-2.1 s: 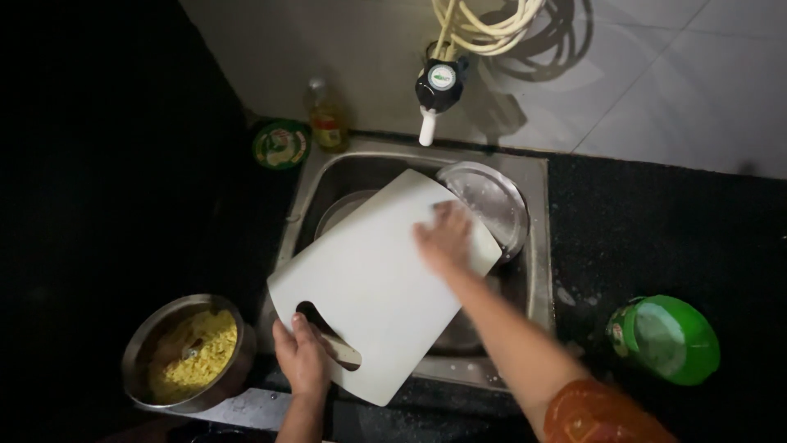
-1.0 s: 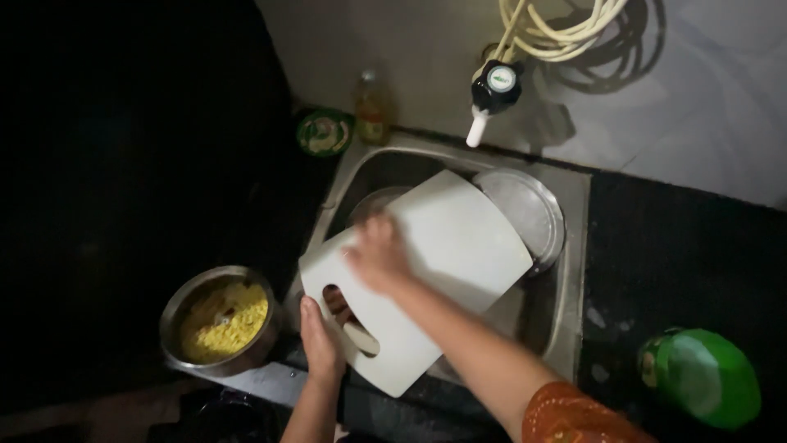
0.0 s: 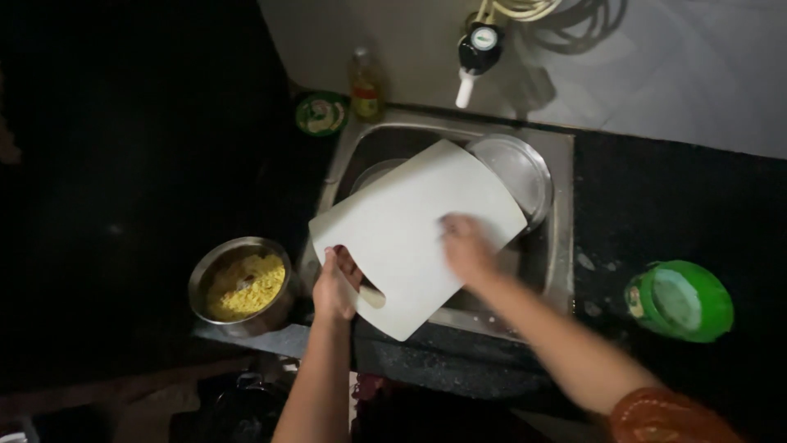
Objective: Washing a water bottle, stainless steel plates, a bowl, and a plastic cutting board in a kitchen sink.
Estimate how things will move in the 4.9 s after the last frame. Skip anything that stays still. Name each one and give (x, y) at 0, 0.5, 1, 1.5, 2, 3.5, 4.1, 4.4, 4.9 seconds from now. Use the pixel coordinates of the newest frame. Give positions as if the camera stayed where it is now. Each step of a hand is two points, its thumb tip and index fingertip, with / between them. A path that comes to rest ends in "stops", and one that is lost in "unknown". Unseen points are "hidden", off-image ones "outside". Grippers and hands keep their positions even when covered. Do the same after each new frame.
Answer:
white plastic cutting board: (418, 236) (416, 237) (413, 240) (405, 246) (399, 245) (401, 240) (417, 232) (514, 242) (435, 238)
small blue-grey scrub pad: (448, 226) (497, 221) (458, 241) (350, 219) (486, 185) (354, 214) (515, 233) (515, 241) (516, 252)
left hand: (324, 251)/(344, 241) (319, 254)/(342, 245) (319, 257)/(341, 247) (319, 262)/(333, 255) (337, 271)/(326, 258) (309, 260)/(329, 254) (348, 218)/(354, 224) (441, 298)/(445, 282) (383, 294)/(353, 247)
right hand: (449, 240)/(443, 227) (496, 233)/(492, 217) (467, 253)/(454, 252) (349, 236)/(344, 212) (464, 201)/(482, 180) (345, 250)/(343, 214) (523, 226)/(517, 223) (619, 188)/(571, 190) (517, 229)/(515, 223)

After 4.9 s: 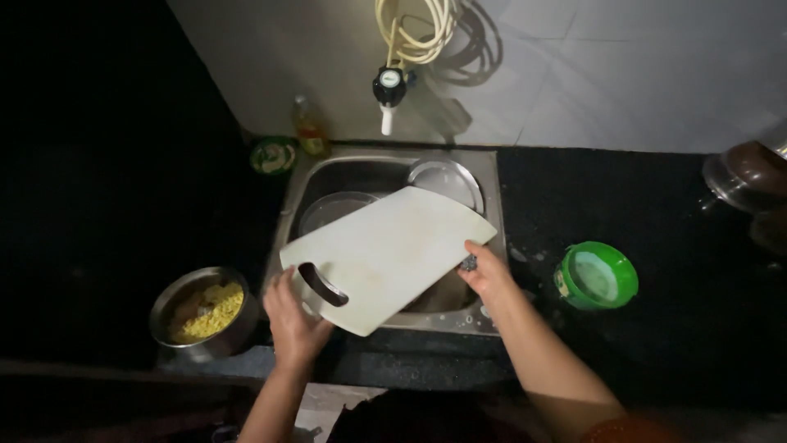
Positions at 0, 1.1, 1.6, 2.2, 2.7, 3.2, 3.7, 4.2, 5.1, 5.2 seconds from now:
white plastic cutting board: (387, 256) (372, 260) (370, 261) (367, 257) (368, 255) stops
small blue-grey scrub pad: (469, 262) (412, 228) (387, 237) (375, 214) (352, 222) (335, 239) (337, 271) (396, 272) (373, 222) (363, 240)
left hand: (339, 308)/(305, 266) (301, 293)/(288, 289) (299, 295)/(279, 294) (299, 292)/(279, 291) (300, 291)/(280, 289) (303, 289)/(280, 282) (299, 287)/(277, 280) (298, 288)/(282, 280) stops
right hand: (465, 242)/(464, 237) (415, 237)/(411, 229) (388, 248)/(383, 244) (377, 223)/(375, 226) (355, 229)/(348, 230) (346, 249)/(333, 249) (345, 284)/(334, 283) (404, 280)/(398, 281) (376, 232)/(369, 228) (371, 254)/(363, 251)

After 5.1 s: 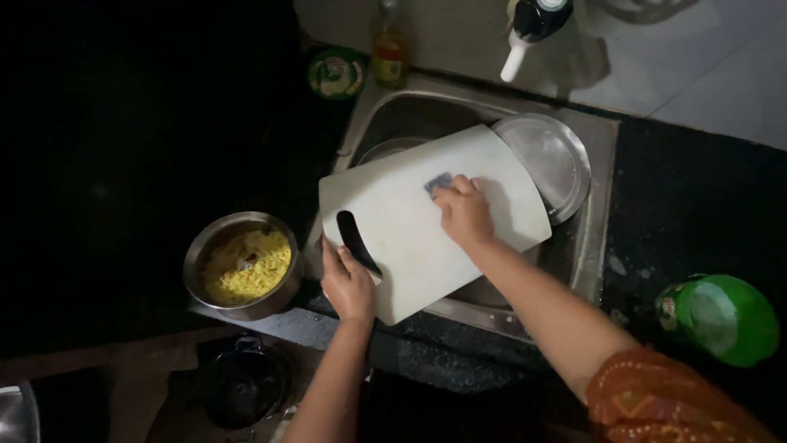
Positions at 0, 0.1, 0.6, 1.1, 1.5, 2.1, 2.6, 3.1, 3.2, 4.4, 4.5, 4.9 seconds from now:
white plastic cutting board: (433, 221) (432, 218) (433, 217) (435, 219) (433, 222) (414, 213) (418, 222) (431, 224) (430, 222) (430, 214) (432, 215) (437, 212)
small blue-grey scrub pad: (439, 186) (422, 204) (371, 203) (436, 246) (500, 224) (696, 289) (607, 233) (410, 206) (395, 255) (416, 259) (436, 203) (353, 157)
left hand: (343, 248)/(324, 236) (343, 248)/(324, 235) (344, 248)/(325, 236) (344, 246)/(330, 230) (344, 249)/(327, 235) (298, 243)/(323, 222) (318, 249)/(336, 254) (331, 248)/(343, 232) (329, 247)/(339, 231) (344, 244)/(334, 241) (353, 245)/(345, 253) (364, 253)/(344, 251)
right hand: (441, 198)/(433, 192) (429, 222)/(420, 217) (375, 216)/(365, 212) (438, 264)/(435, 266) (501, 232)/(498, 226) (693, 300)/(696, 285) (595, 240)/(602, 220) (410, 222)/(400, 210) (395, 262)/(397, 262) (421, 277)/(409, 269) (432, 217)/(427, 210) (355, 180)/(350, 177)

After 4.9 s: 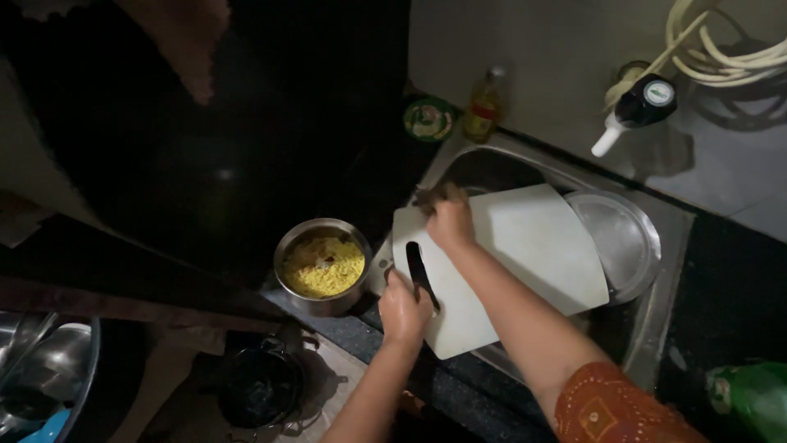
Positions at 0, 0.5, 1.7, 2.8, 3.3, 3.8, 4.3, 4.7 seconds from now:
small blue-grey scrub pad: (428, 198) (393, 230) (413, 268) (397, 240) (396, 214) (483, 316) (455, 334) (440, 332)
left hand: (420, 287)/(402, 281) (420, 284)/(406, 282) (384, 261)/(410, 253) (377, 261)/(405, 244) (378, 259)/(415, 240) (391, 252)/(408, 240) (385, 249)/(401, 254) (384, 250)/(400, 258)
right hand: (425, 219)/(421, 215) (396, 240)/(394, 240) (416, 291)/(406, 278) (401, 254)/(396, 241) (398, 228)/(394, 222) (481, 337)/(472, 325) (453, 358)/(444, 346) (441, 356)/(431, 343)

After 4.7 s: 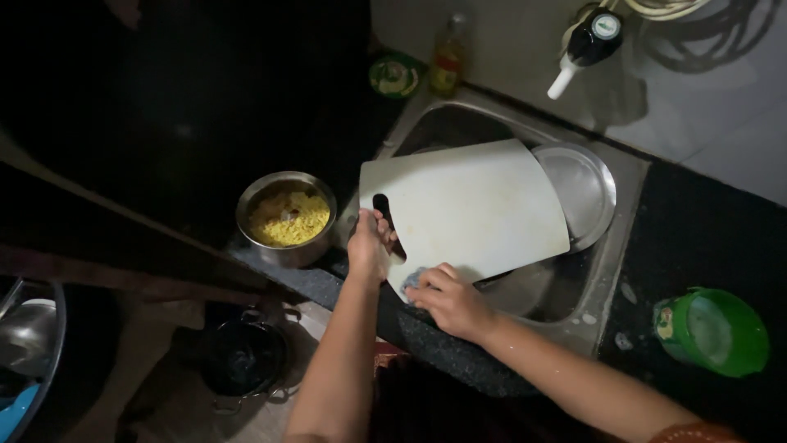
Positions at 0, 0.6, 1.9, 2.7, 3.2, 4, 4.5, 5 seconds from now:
white plastic cutting board: (464, 217) (466, 217) (465, 224) (467, 222) (464, 226) (457, 233) stops
small blue-grey scrub pad: (414, 282) (396, 277) (413, 196) (407, 231) (481, 191) (450, 215) (445, 260) (459, 282)
left hand: (362, 209)/(377, 216) (362, 210)/(379, 218) (381, 225)/(378, 230) (377, 223)/(379, 227) (375, 224)/(377, 227) (369, 230)/(369, 236) (370, 236)/(371, 244) (373, 236)/(374, 248)
right hand: (417, 304)/(407, 292) (396, 301)/(391, 290) (416, 202)/(407, 200) (415, 239)/(408, 234) (477, 196)/(473, 199) (450, 219)/(454, 227) (451, 264)/(450, 261) (462, 283)/(461, 284)

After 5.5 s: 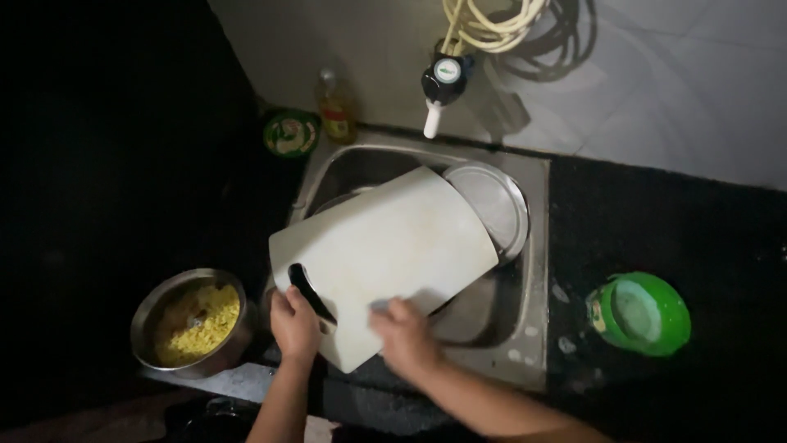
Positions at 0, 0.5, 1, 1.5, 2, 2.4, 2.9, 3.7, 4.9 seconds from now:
small blue-grey scrub pad: (380, 308) (431, 247) (418, 198) (419, 184) (405, 192) (460, 273) (377, 183) (452, 229) (404, 255)
right hand: (381, 310)/(381, 309) (423, 263)/(415, 259) (415, 206)/(411, 205) (418, 197)/(415, 196) (399, 199)/(398, 203) (455, 283)/(450, 273) (378, 177)/(373, 177) (449, 237)/(443, 234) (406, 261)/(398, 259)

